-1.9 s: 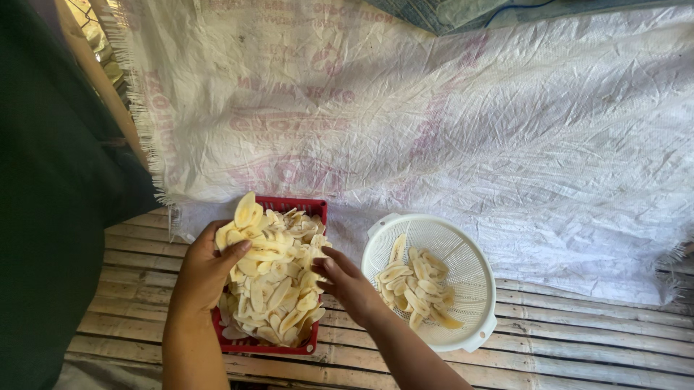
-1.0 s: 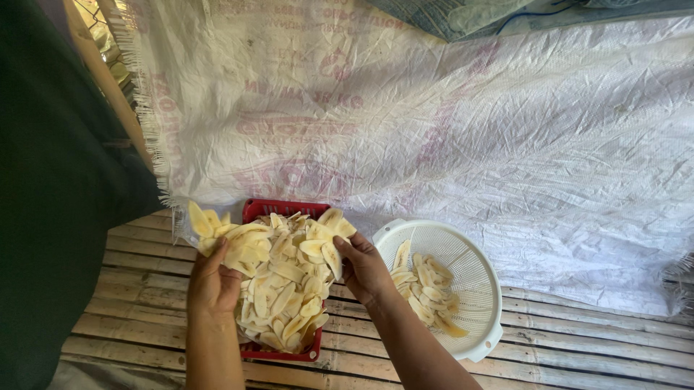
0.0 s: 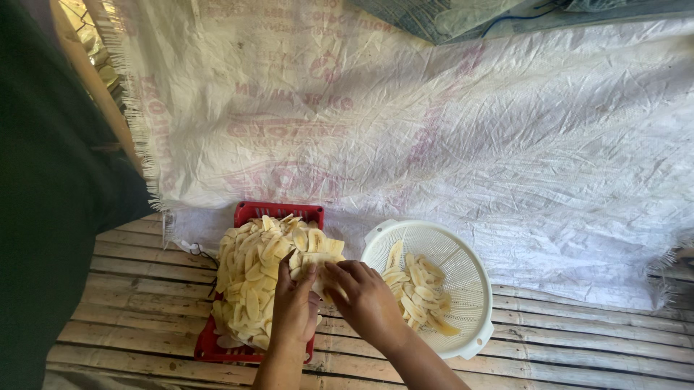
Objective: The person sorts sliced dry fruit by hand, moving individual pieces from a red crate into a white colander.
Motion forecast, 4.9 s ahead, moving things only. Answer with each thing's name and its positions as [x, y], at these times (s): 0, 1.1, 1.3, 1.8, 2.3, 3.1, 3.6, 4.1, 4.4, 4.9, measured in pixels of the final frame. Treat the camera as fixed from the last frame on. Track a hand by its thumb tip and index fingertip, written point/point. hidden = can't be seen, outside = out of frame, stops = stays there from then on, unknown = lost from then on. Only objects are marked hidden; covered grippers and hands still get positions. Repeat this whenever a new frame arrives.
large bunch of banana slices: [319, 265] [354, 279] [360, 284] [352, 280] [351, 270] [360, 279] [368, 275] [375, 275] stops
left hand: [311, 266]/[298, 244] [338, 284]/[338, 255] [345, 290]/[349, 260] [333, 285]/[338, 255] [332, 276]/[343, 257] [346, 293]/[350, 259] [360, 287]/[361, 258] [361, 283]/[362, 250] [370, 285]/[373, 257] [371, 284]/[367, 257]
right hand: [330, 293]/[328, 266] [388, 277]/[379, 261] [388, 283]/[380, 269] [442, 249]/[438, 245] [347, 301]/[348, 286] [429, 264]/[426, 251] [374, 303]/[371, 282] [402, 282]/[396, 268] [387, 293]/[380, 277] [405, 273]/[404, 254]

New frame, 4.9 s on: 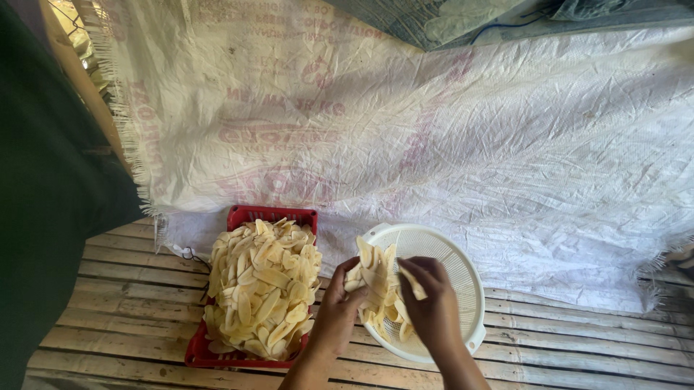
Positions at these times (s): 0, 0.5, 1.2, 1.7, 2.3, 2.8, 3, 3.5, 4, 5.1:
large bunch of banana slices: [372, 276] [374, 291] [361, 278] [359, 275] [361, 279] [362, 281] [367, 291] [373, 295] stops
left hand: [365, 287]/[362, 260] [373, 303]/[375, 270] [359, 281]/[358, 257] [353, 277]/[350, 255] [354, 294]/[356, 259] [356, 298]/[358, 263] [359, 297]/[361, 265] [368, 305]/[365, 266] [364, 301]/[365, 264] [357, 285]/[366, 271]
right hand: [399, 276]/[398, 257] [380, 284]/[377, 258] [376, 276]/[371, 262] [413, 266]/[409, 246] [369, 308]/[359, 286] [370, 306]/[362, 279] [380, 281]/[376, 266] [383, 287]/[379, 271] [387, 282]/[386, 275] [387, 294]/[389, 285]

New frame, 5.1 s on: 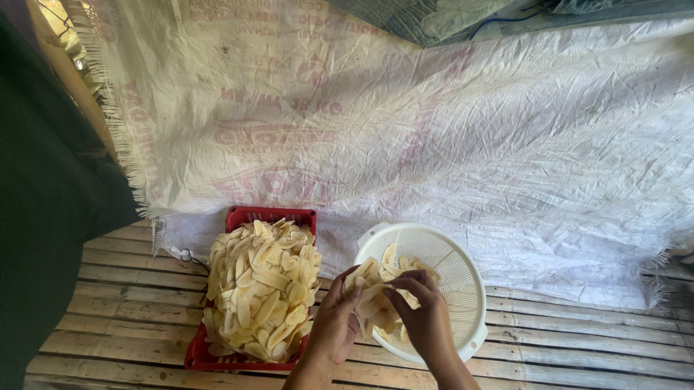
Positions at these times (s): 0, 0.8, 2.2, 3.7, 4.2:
left hand: [355, 284]/[364, 270] [360, 285]/[361, 266] [375, 296]/[379, 285] [349, 280]/[357, 273] [368, 292]/[359, 264]
right hand: [385, 293]/[386, 284] [436, 268]/[430, 261] [410, 281]/[402, 279] [408, 276]/[402, 266] [386, 296]/[380, 275]

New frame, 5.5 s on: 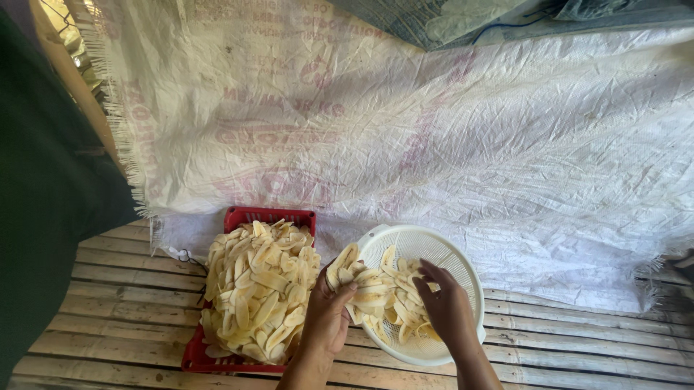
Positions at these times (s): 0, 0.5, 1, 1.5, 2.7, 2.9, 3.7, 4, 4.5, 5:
large bunch of banana slices: [357, 282] [340, 272] [347, 265] [358, 274] [359, 274] [357, 270] [370, 281] [376, 280] [366, 283] [358, 275]
left hand: [354, 285]/[346, 260] [343, 278]/[335, 258] [349, 268]/[345, 253] [352, 277]/[352, 251] [350, 284]/[348, 248] [355, 281]/[352, 248] [359, 279]/[364, 256] [365, 281]/[375, 262] [367, 289]/[364, 269] [360, 281]/[358, 264]
right hand: [413, 280]/[418, 260] [396, 290]/[389, 284] [371, 289]/[369, 269] [383, 279]/[380, 263] [397, 280]/[395, 260] [369, 300]/[368, 280] [409, 282]/[405, 268] [378, 294]/[377, 280] [427, 265]/[421, 253] [371, 303]/[373, 285]

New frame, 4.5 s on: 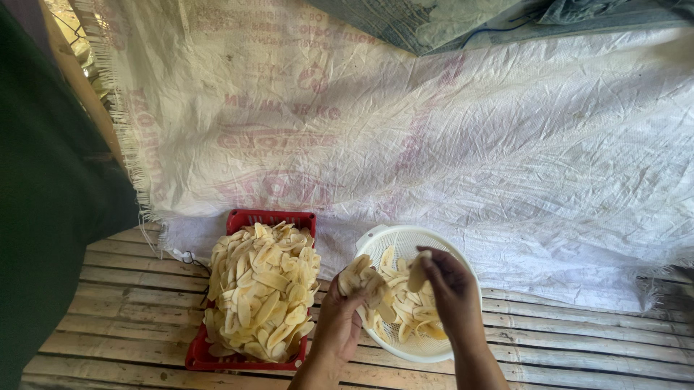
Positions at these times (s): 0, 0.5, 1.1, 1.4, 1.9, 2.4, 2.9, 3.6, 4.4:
large bunch of banana slices: [363, 284] [356, 276] [356, 282] [352, 278] [353, 277] [353, 283] [364, 283] [366, 283] [352, 270]
right hand: [424, 265]/[417, 253] [368, 304]/[370, 285] [385, 290]/[383, 279] [427, 273]/[424, 259] [372, 312]/[368, 288] [415, 277]/[410, 270] [383, 290]/[382, 286] [422, 265]/[416, 266] [415, 268]/[414, 257]

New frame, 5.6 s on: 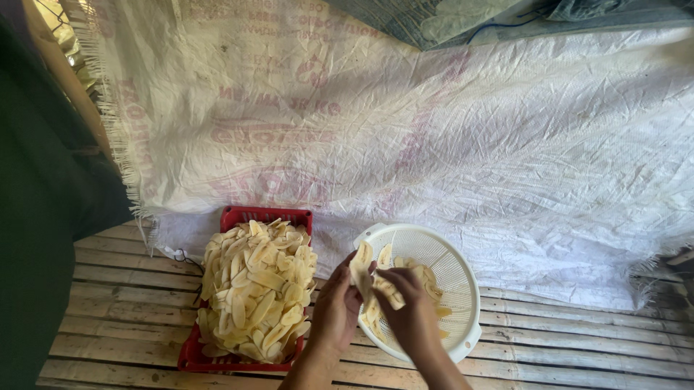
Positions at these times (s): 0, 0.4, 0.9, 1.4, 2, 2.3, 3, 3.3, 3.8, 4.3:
large bunch of banana slices: [362, 270] [363, 260] [353, 261] [391, 282] [383, 279] hidden hidden hidden hidden hidden
small bunch of banana slices: hidden hidden hidden hidden hidden hidden [265, 239] [288, 228] [358, 269] [371, 267]
left hand: [345, 271]/[356, 254] [358, 280]/[363, 260] [347, 281]/[354, 260] [377, 298]/[382, 274] [362, 296]/[369, 281] [258, 267]/[268, 238] [264, 251]/[273, 242] [279, 220]/[287, 216] [336, 260]/[345, 254] [365, 278]/[376, 264]
right hand: [377, 291]/[379, 270] [365, 297]/[366, 271] [404, 283]/[403, 266] [408, 272]/[400, 265] [395, 279]/[390, 263] [423, 269]/[416, 256] [412, 278]/[405, 268] [387, 277]/[381, 265] [414, 266]/[407, 256] [371, 276]/[375, 258]

